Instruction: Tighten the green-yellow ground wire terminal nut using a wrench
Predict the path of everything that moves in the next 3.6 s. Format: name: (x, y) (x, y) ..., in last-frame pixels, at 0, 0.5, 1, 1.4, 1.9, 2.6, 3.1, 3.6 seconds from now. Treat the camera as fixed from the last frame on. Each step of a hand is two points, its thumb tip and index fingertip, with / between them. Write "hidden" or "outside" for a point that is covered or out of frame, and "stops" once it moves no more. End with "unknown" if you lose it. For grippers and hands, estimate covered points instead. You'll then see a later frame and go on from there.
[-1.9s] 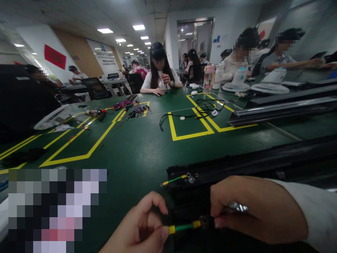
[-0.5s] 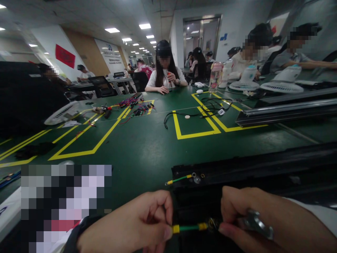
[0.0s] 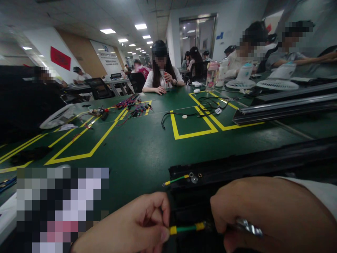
silver wrench: (234, 225) (228, 201) (240, 227) (229, 213) (233, 219) (238, 218) (228, 222) (242, 209)
right hand: (225, 236)/(223, 234) (215, 217)/(224, 219) (198, 212)/(210, 210) (219, 224)/(221, 227) (222, 232)/(224, 231) (222, 227)/(231, 235) (215, 239)/(219, 238) (220, 221)/(235, 224)

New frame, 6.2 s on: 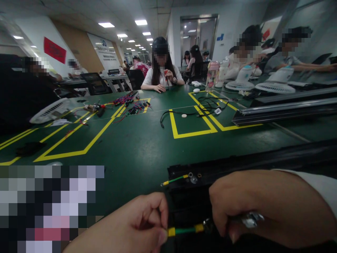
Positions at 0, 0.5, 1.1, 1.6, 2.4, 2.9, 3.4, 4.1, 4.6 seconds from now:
silver wrench: (237, 221) (242, 234) (242, 234) (227, 216) (245, 221) (241, 217) (241, 205) (241, 223) (233, 224)
right hand: (220, 228)/(227, 240) (196, 244)/(208, 216) (205, 242)/(218, 230) (187, 231)/(197, 210) (223, 229)/(230, 235) (217, 230)/(228, 238) (202, 245)/(205, 226) (214, 233)/(229, 238) (213, 225)/(222, 239)

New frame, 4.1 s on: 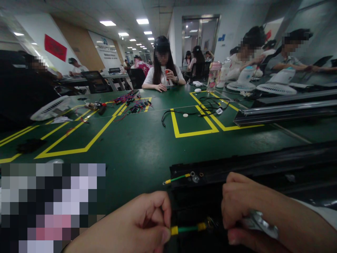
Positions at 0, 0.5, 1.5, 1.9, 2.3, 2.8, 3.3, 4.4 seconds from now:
silver wrench: (245, 222) (237, 223) (242, 217) (239, 216) (250, 219) (246, 220) (234, 207) (244, 218)
right hand: (218, 231)/(233, 237) (217, 224)/(226, 237) (219, 228)/(233, 237) (209, 221)/(214, 216) (235, 237)/(240, 233) (220, 239)/(228, 235) (210, 216)/(226, 232) (226, 225)/(227, 231)

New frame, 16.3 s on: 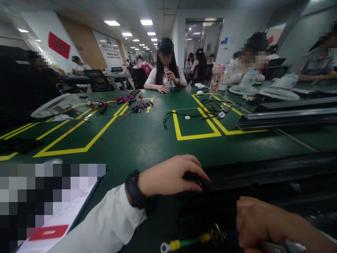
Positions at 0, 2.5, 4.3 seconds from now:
silver wrench: (261, 245) hidden (258, 212)
left hand: (199, 188)/(210, 185) (199, 185)/(206, 189) (202, 184)/(201, 188)

